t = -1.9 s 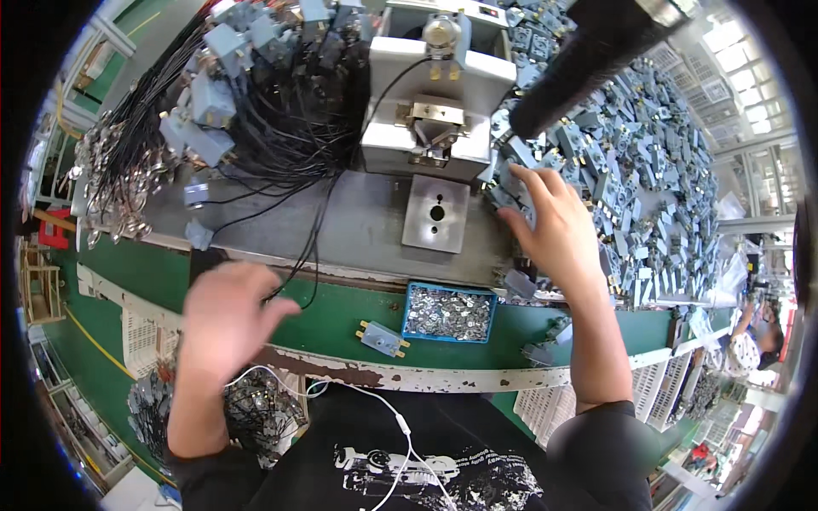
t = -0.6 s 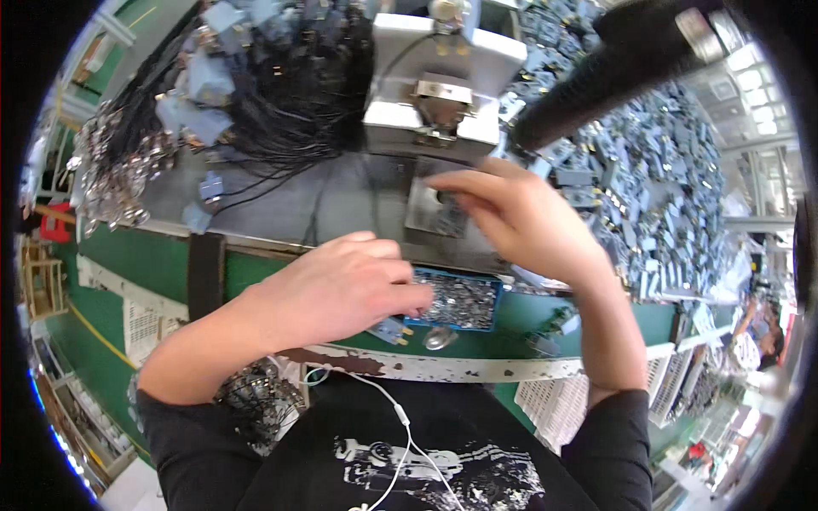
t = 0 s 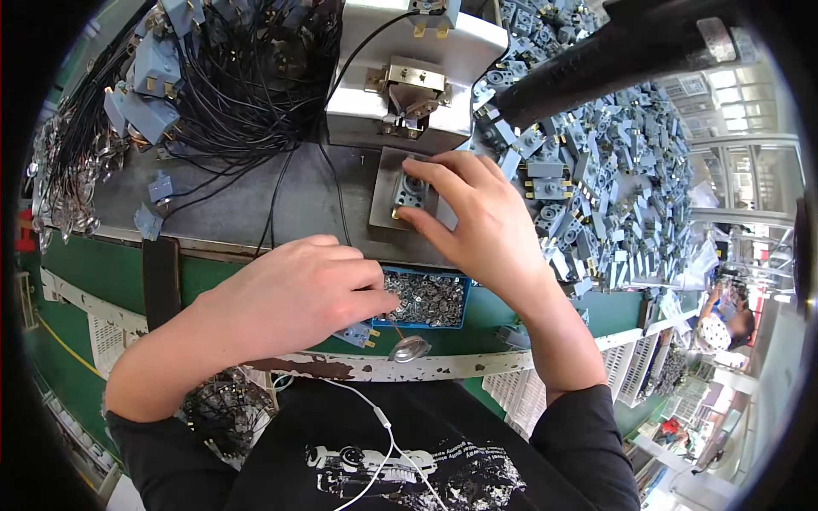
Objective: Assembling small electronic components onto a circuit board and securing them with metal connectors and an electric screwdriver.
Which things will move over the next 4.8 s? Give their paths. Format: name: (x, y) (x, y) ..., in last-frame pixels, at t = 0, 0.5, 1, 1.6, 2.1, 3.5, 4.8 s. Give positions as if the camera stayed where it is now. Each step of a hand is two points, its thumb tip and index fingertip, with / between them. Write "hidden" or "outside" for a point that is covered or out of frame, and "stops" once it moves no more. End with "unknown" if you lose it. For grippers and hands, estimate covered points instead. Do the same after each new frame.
blue thermostat with metal disc and black lead: (435, 13) (435, 13) (435, 13) (435, 13) (435, 13) (435, 13) (141, 124)
round metal disc with black lead: (409, 349) (407, 346) (424, 336) (471, 252) (444, 230) (442, 251) (416, 252)
left hand: (355, 314)/(384, 307) (353, 308)/(384, 302) (358, 301)/(391, 298) (389, 271)/(412, 249) (366, 257)/(377, 236) (377, 256)/(402, 253) (165, 163)/(176, 168)
right hand: (413, 215)/(416, 164) (406, 223)/(407, 173) (390, 211)/(410, 159) (458, 269)/(448, 231) (445, 236)/(426, 193) (443, 263)/(427, 219) (422, 261)/(398, 235)

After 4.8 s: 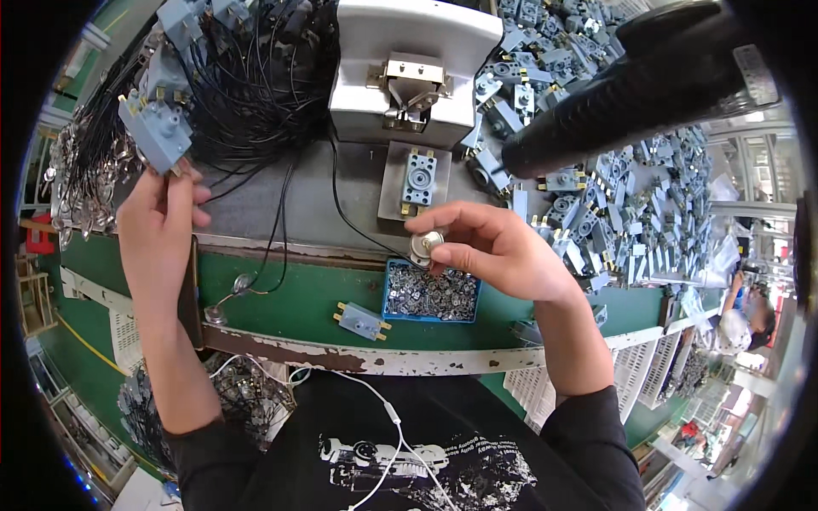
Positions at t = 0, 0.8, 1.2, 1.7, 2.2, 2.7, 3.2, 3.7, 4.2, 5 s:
black electric screwdriver: (639, 92) (639, 92) (639, 92) (639, 92) (657, 70) outside outside (588, 38) (565, 36) (623, 97)
blue thermostat with metal disc and black lead: (156, 132) (174, 147) stops
round metal disc with black lead: (426, 247) (434, 244) (415, 221) (413, 188) (420, 187) (424, 190) (422, 188) (418, 186) (423, 187) (429, 175)
left hand: (181, 166)/(193, 171) (202, 221)/(194, 186) (373, 255)/(404, 210) (388, 209)/(414, 182) (390, 204)/(421, 182) (402, 208)/(419, 188) (403, 205)/(415, 193) (399, 206)/(409, 193) (400, 204)/(410, 191) (407, 233)/(415, 219)
right hand: (431, 255)/(408, 230) (440, 250)/(416, 225) (465, 227)/(458, 188) (678, 226)/(738, 179) outside outside outside outside (442, 4)/outside (518, 64)/(540, 36)

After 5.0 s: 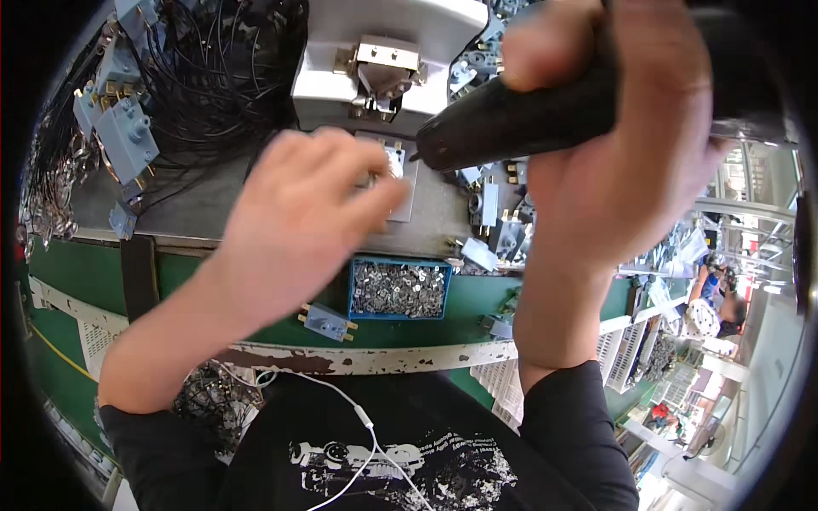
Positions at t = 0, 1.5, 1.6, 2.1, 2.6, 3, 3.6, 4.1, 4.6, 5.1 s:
black electric screwdriver: (601, 96) (660, 131) (644, 121) (611, 102) (583, 104) (612, 131) (623, 84) (611, 46) stops
blue plastic switch housing: (392, 166) (392, 166) (392, 166) (392, 166) (392, 166) (387, 194) (204, 14) (233, 21) stops
round metal disc with black lead: (391, 170) (386, 184) (384, 185) (380, 185) (379, 188) (391, 203) hidden hidden hidden hidden
round metal disc with black lead: hidden hidden hidden hidden hidden hidden (192, 310) (220, 323) (251, 336) (286, 349)
left hand: (369, 231)/(377, 217) (369, 205)/(365, 197) (371, 206)/(364, 192) (375, 204)/(371, 175) (378, 208)/(389, 164) (370, 224)/(389, 180) (152, 44)/outside (215, 281)/(195, 270) (254, 321)/(250, 302) (273, 316)/(297, 277)
right hand: (503, 58)/(528, 29) (605, 34)/outside (569, 52)/(578, 1) (515, 38)/outside (446, 77)/outside (539, 39)/outside (581, 56)/(655, 36) (583, 233)/(694, 221) (524, 207)/(521, 182) (466, 181)/(479, 151)

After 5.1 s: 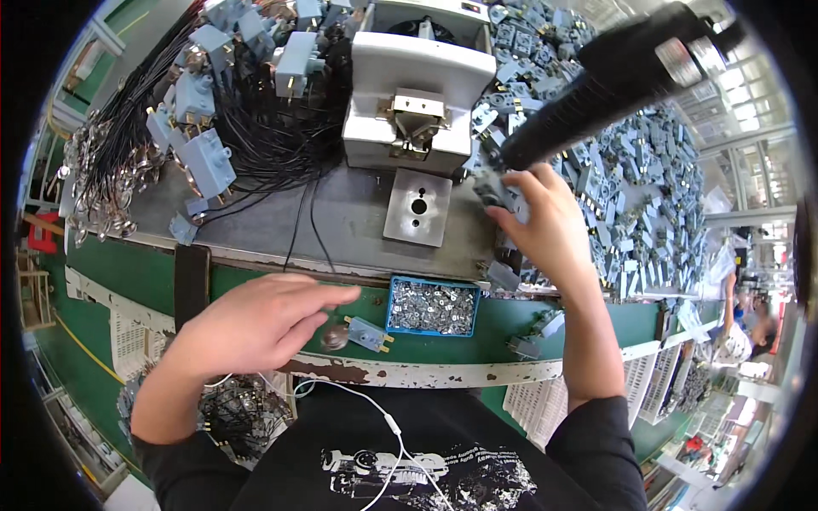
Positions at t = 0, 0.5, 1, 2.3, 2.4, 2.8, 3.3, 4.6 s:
blue plastic switch housing: (496, 194) (425, 213) (425, 203) stops
round metal disc with black lead: (335, 337) (382, 326) (376, 323) (447, 214) (462, 211) (423, 243) (433, 253) (431, 203)
left hand: (322, 319)/(347, 285) (369, 302)/(378, 284) (368, 278)/(379, 260) (378, 240)/(387, 225) (399, 251)/(399, 239) (380, 257)/(385, 248) (381, 257)/(395, 252) (402, 222)/(412, 203)
right hand: (500, 209)/(510, 181) (433, 220)/(419, 196) (428, 279)/(421, 239) (461, 225)/(446, 194) (482, 219)/(469, 191) (430, 254)/(418, 229) (434, 272)/(416, 238) (664, 124)/(733, 105)

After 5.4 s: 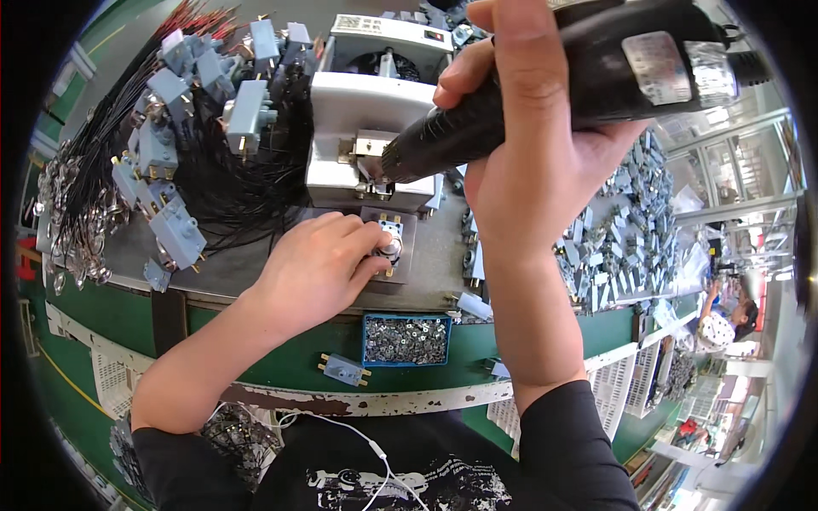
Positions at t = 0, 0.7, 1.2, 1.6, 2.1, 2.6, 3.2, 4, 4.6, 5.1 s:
black electric screwdriver: (562, 83) (453, 40) (525, 104) (500, 101) (496, 117) (513, 165) (548, 95) (550, 115) (555, 185) (527, 200)
left hand: (377, 264)/(375, 247) (381, 267)/(381, 242) (381, 267)/(379, 246) (379, 268)/(379, 247) (377, 267)/(374, 245) (378, 266)/(383, 240) (393, 354)/(397, 347) (378, 271)/(376, 264) (381, 267)/(378, 241) (382, 266)/(387, 232)
right hand: (428, 48)/(535, 16) (331, 38)/outside (420, 122)/(434, 106) (400, 110)/(417, 92) (383, 121)/(402, 108) (401, 100)/(484, 55) (506, 14)/(553, 9) (471, 83)/(504, 48) (482, 151)/(621, 90) (426, 187)/(465, 153)

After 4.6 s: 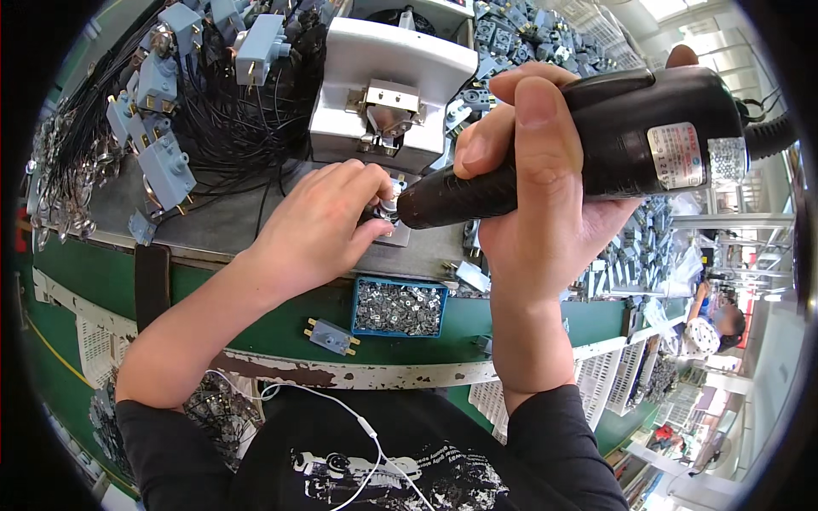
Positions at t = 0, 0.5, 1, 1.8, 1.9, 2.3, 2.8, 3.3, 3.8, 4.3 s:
black electric screwdriver: (582, 143) (556, 151) (566, 154) (540, 135) (606, 185) (575, 73) stops
blue plastic switch housing: (390, 204) (390, 204) (390, 204) (390, 211) (383, 216) (219, 64) (181, 112) stops
blue plastic switch housing: hidden hidden hidden hidden hidden (487, 231) (484, 209) (449, 238) (389, 207) (390, 203)
round metal disc with black lead: (389, 208) (390, 206) (397, 206) (387, 225) (386, 227) hidden hidden hidden hidden hidden
round metal disc with black lead: hidden hidden hidden hidden hidden (200, 338) (200, 338) (232, 352) (268, 367) (309, 380)
left hand: (380, 228)/(380, 198) (382, 227)/(391, 191) (384, 229)/(393, 193) (381, 237)/(398, 199) (369, 253)/(386, 212) (211, 124)/(241, 71) (151, 157)/(171, 87) (236, 327)/(256, 281) (285, 315)/(295, 309) (298, 309)/(316, 299)
right hand: (519, 88)/(649, 64) (456, 118)/(500, 89) (489, 112)/(533, 88) (451, 87)/(609, 8) (610, 87)/(619, 35) (582, 135)/(674, 116) (467, 222)/(483, 190) (461, 249)/(457, 201) (395, 229)/(393, 185) (385, 230)/(401, 182)

